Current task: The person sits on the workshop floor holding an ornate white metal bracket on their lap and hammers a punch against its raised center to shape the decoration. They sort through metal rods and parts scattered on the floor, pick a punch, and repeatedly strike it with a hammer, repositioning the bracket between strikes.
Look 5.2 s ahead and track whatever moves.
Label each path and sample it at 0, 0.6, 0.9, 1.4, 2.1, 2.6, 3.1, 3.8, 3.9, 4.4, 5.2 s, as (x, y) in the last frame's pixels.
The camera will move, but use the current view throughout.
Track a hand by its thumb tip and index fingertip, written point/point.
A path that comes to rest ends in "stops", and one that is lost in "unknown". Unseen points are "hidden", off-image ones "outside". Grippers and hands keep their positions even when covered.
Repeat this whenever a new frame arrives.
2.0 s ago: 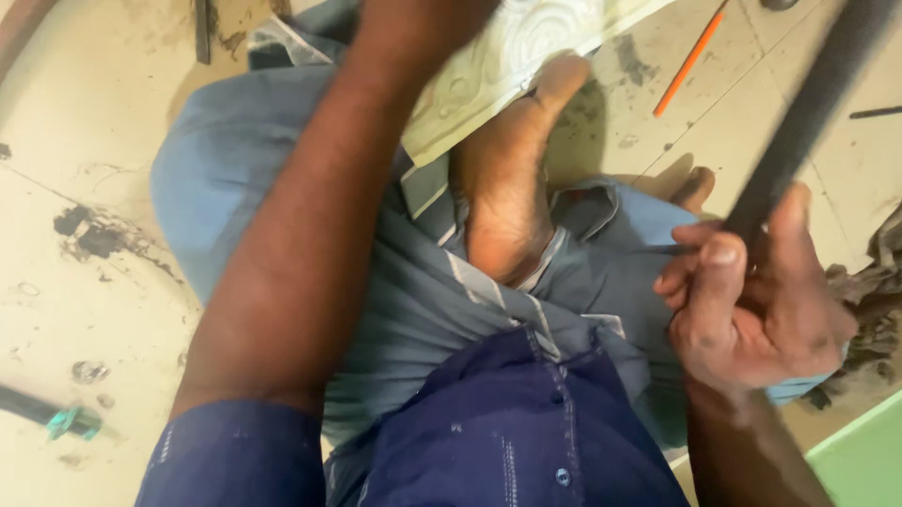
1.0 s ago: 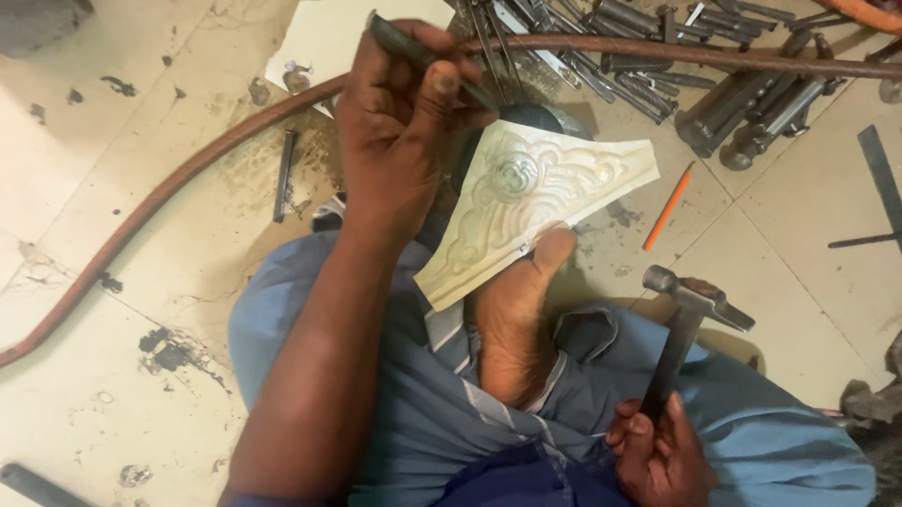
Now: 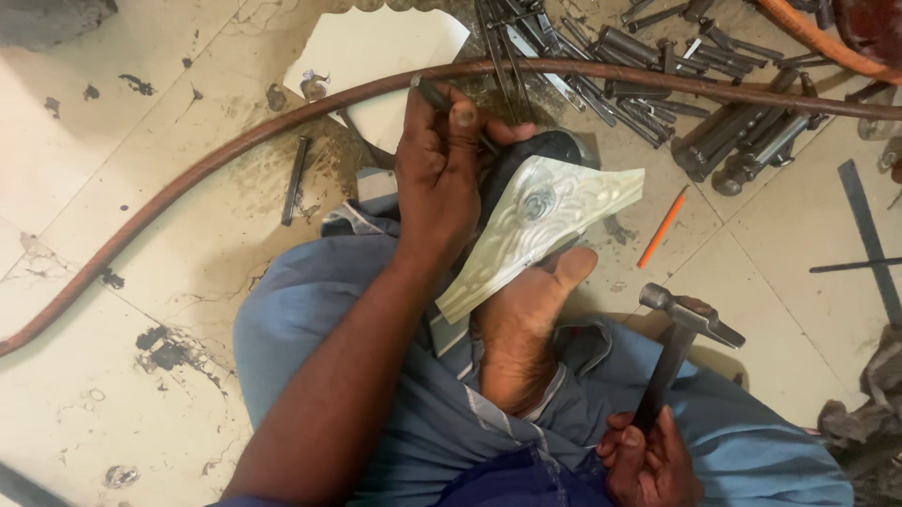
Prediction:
dark-handled hammer: (671, 363) (671, 368) (670, 373) (669, 368) (679, 353) (681, 354) (682, 347) (685, 346) (685, 346) (681, 347) (672, 351)
steel punch: (443, 104) (430, 85) (432, 75) (439, 65) (446, 59) (448, 59) (451, 56) (454, 58) (454, 58) (449, 68) (425, 64)
left hand: (464, 106)/(474, 105) (453, 91)/(455, 96) (456, 84)/(457, 97) (459, 73)/(458, 91) (463, 68)/(468, 84) (465, 68)/(470, 85) (469, 65)/(477, 81) (472, 62)/(478, 81) (473, 62)/(478, 81) (465, 66)/(476, 53) (435, 79)/(445, 65)
right hand: (633, 436)/(667, 407) (633, 434)/(634, 419) (639, 437)/(640, 424) (635, 429)/(637, 410) (641, 422)/(673, 397) (640, 422)/(673, 396) (642, 420)/(674, 390) (644, 417)/(677, 389) (645, 418)/(677, 390) (642, 421)/(674, 392) (633, 423)/(663, 396)

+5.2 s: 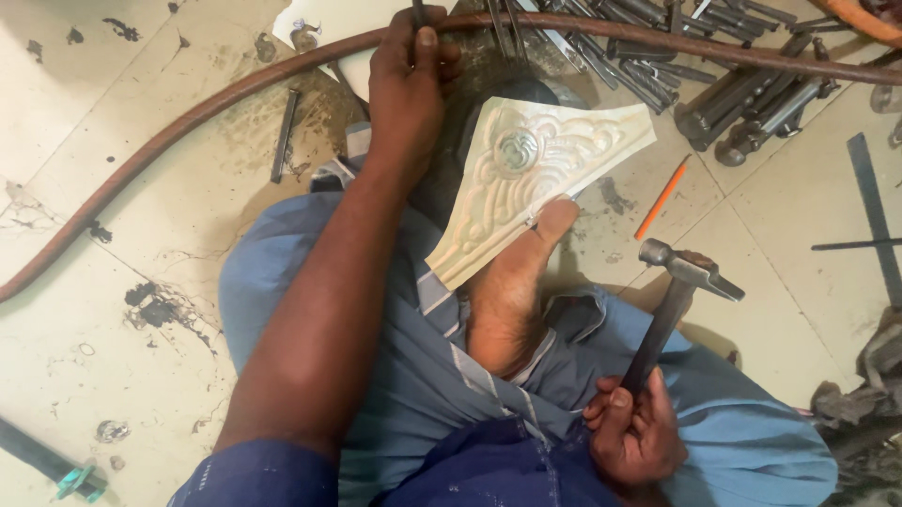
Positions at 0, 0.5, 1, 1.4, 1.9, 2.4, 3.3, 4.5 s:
dark-handled hammer: (665, 321) (667, 319) (666, 321) (672, 321) (668, 325) (667, 327) (660, 290) (615, 339)
steel punch: (420, 17) (419, 27) (425, 40) (445, 57) (442, 57) (438, 61) (444, 58) (475, 70)
left hand: (430, 33)/(441, 19) (443, 45)/(442, 38) (461, 48)/(445, 50) (505, 116)/(449, 90) (505, 109)/(449, 89) (513, 131)/(457, 93) (490, 73)/(445, 95) (514, 87)/(510, 87)
right hand: (623, 392)/(654, 366) (624, 391)/(654, 366) (622, 394)/(654, 368) (627, 394)/(660, 367) (624, 397)/(659, 372) (626, 395)/(661, 373) (624, 366)/(658, 332) (515, 226)/(512, 136)

